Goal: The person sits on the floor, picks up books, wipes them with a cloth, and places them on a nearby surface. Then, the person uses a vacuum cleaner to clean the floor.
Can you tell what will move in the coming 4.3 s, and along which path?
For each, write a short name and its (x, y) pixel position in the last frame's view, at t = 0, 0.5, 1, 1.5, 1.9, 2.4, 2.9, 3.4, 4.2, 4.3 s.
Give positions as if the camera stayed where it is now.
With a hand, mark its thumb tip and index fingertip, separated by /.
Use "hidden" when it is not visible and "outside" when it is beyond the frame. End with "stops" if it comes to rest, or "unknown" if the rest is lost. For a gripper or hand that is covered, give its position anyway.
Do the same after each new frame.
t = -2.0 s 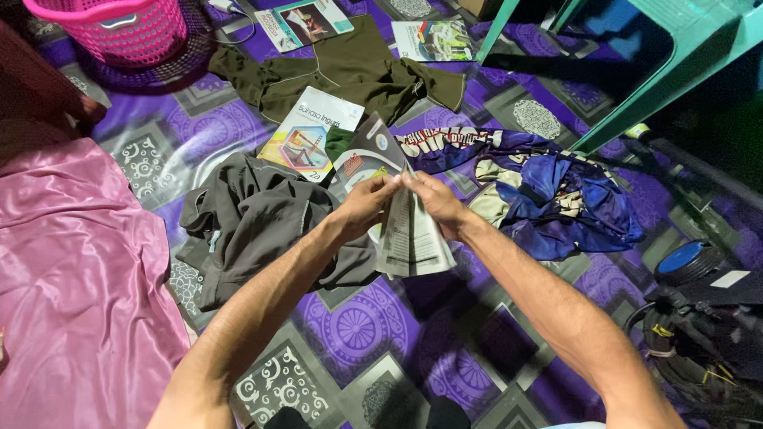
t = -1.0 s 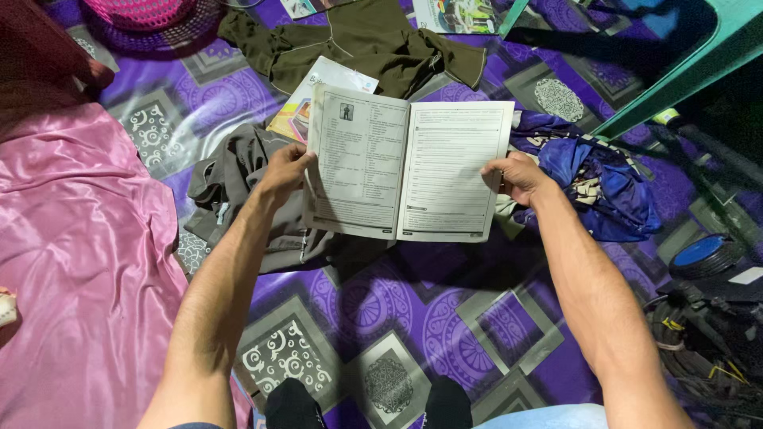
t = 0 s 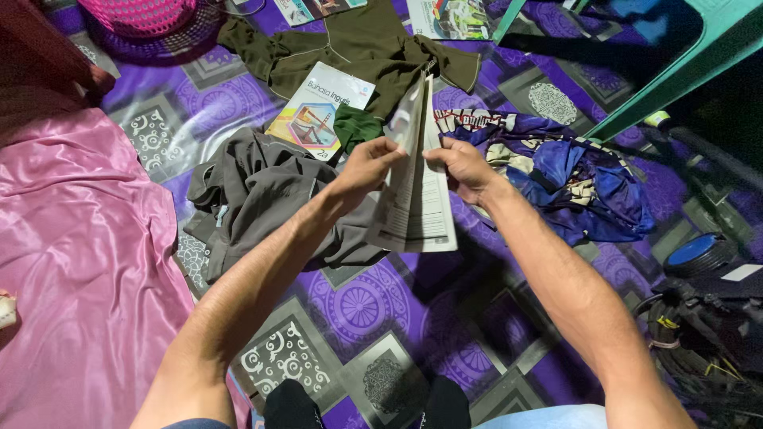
gray STAR workbook with yellow title: (416, 179) (407, 178) (386, 171) (321, 200) (293, 231) (304, 226) (343, 201) (384, 148) (404, 169) (404, 170)
small dark green cloth: (356, 126) (356, 126) (356, 126) (356, 126) (356, 126) (372, 145) (418, 149) (421, 149) (442, 146) (441, 164)
left hand: (404, 150)/(403, 159) (425, 182)/(421, 172) (340, 144)/(360, 147) (299, 181)/(303, 174) (265, 211)/(269, 203) (289, 222)/(288, 208) (341, 178)/(350, 178) (359, 124)/(380, 125) (370, 117)/(406, 118) (372, 117)/(408, 120)
right hand: (427, 153)/(421, 149) (429, 154)/(424, 146) (430, 141)/(417, 131) (373, 174)/(376, 170) (362, 169)/(369, 142) (386, 188)/(389, 177) (429, 152)/(421, 150) (382, 197)/(385, 178) (415, 167)/(407, 133) (416, 184)/(408, 152)

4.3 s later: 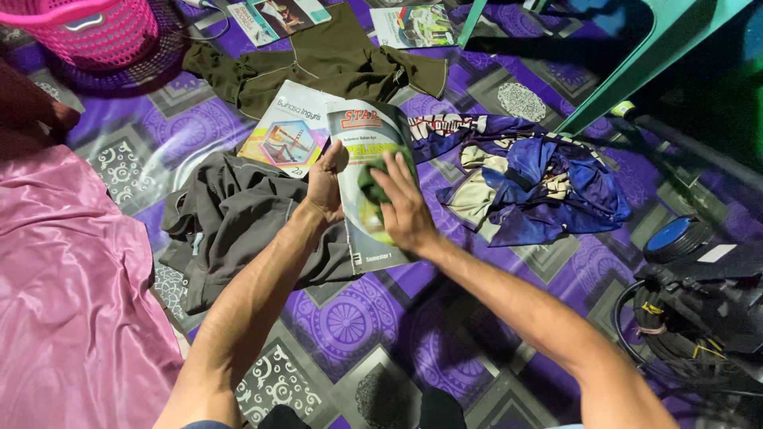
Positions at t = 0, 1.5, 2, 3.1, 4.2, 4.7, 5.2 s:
gray STAR workbook with yellow title: (376, 188) (386, 182) (393, 201) (393, 196) (379, 197) (399, 157) (394, 172)
small dark green cloth: (379, 188) (377, 198) (406, 141) (383, 157) (405, 146) (453, 116) (455, 115)
left hand: (339, 140)/(375, 140) (350, 137)/(388, 141) (355, 154)/(389, 161) (353, 151)/(387, 148) (402, 169)/(388, 152) (372, 165)/(343, 133) (360, 154)/(364, 154)
right hand: (388, 202)/(378, 171) (380, 240)/(361, 200) (402, 148)/(400, 133) (374, 197)/(366, 159) (400, 156)/(398, 145) (441, 124)/(443, 121) (453, 112)/(452, 94)

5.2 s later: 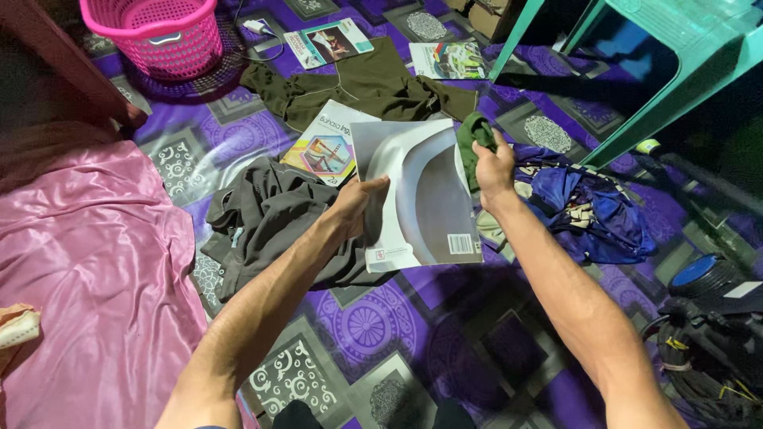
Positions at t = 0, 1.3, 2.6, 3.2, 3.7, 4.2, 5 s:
gray STAR workbook with yellow title: (417, 195) (397, 203) (372, 202) (353, 210) (383, 212) (388, 216) (393, 203)
small dark green cloth: (476, 143) (394, 151) (398, 201) (443, 218) (452, 241) stops
left hand: (386, 178)/(389, 178) (363, 166)/(390, 168) (346, 168)/(372, 170) (326, 180)/(349, 184) (371, 186)/(375, 192) (374, 184)/(385, 197) (355, 177)/(360, 183)
right hand: (474, 142)/(473, 126) (398, 170)/(398, 142) (404, 225)/(402, 197) (445, 237)/(442, 212) (388, 209)/(390, 186) (386, 207)/(378, 205) (421, 192)/(414, 193)

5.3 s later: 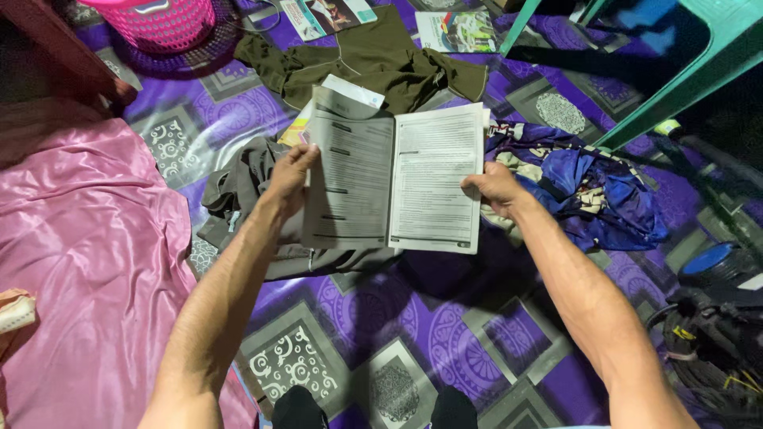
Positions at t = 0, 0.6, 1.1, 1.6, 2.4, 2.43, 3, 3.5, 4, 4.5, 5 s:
gray STAR workbook with yellow title: (393, 179) (393, 176) (402, 186) (402, 198) (387, 166) (387, 164) (366, 118) (375, 118) (431, 116) (736, 9) hidden
left hand: (314, 146)/(318, 153) (314, 151)/(315, 156) (381, 167)/(386, 168) (398, 170)/(397, 180) (396, 155)/(399, 149) (394, 153)/(397, 147) (337, 118)/(339, 111) (331, 98)/(338, 95) (372, 98)/(361, 109) unknown
right hand: (462, 182)/(457, 174) (458, 179)/(455, 171) (409, 176)/(393, 177) (404, 180)/(393, 194) (404, 153)/(390, 155) (402, 152)/(390, 153) (407, 101)/(394, 98) (418, 110)/(409, 111) (524, 165)/(500, 192) outside unknown

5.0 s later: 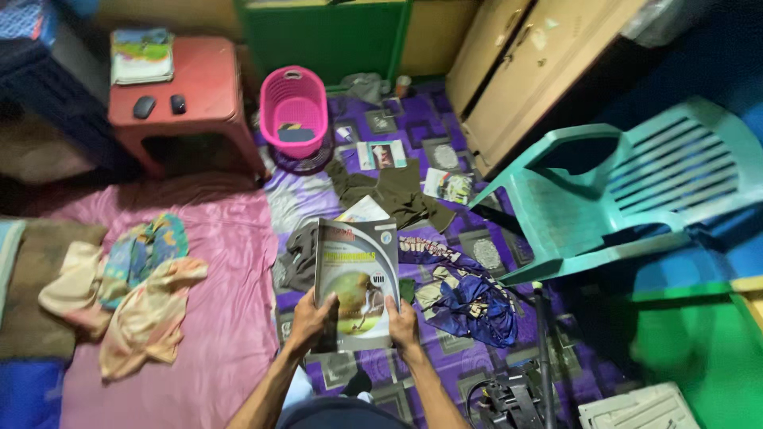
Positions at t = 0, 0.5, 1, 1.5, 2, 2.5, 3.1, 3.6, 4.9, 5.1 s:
gray STAR workbook with yellow title: (358, 284) (291, 283) (191, 262) (142, 237) (130, 191) (126, 161) (127, 111) (127, 88) (123, 79) (123, 79)
left hand: (334, 296)/(334, 290) (267, 299)/(265, 291) (167, 281)/(169, 279) (124, 257)/(127, 258) (111, 206)/(113, 207) (107, 174)/(109, 179) (108, 126)/(108, 128) (114, 105)/(113, 112) (122, 133)/(116, 133) (122, 130)/(117, 131)
right hand: (389, 297)/(384, 304) (325, 288)/(321, 291) (226, 262)/(224, 268) (175, 233)/(176, 242) (169, 201)/(171, 203) (167, 181)/(168, 181) (161, 135)/(163, 133) (157, 105)/(160, 105) (167, 112)/(173, 110) (169, 119)/(177, 118)

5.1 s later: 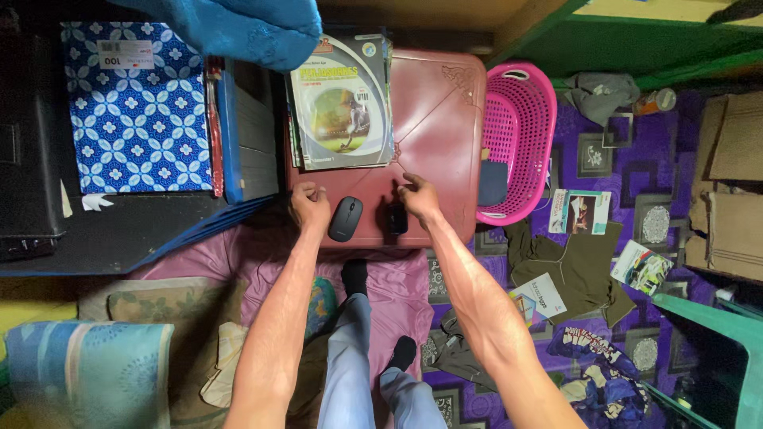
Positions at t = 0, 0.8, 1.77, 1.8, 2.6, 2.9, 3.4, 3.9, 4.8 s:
left hand: (322, 188)/(313, 186) (385, 286)/(377, 280) (462, 426)/(456, 417) outside/(457, 422) outside outside outside outside outside
right hand: (400, 188)/(403, 173) (462, 297)/(468, 281) outside outside outside outside outside outside outside

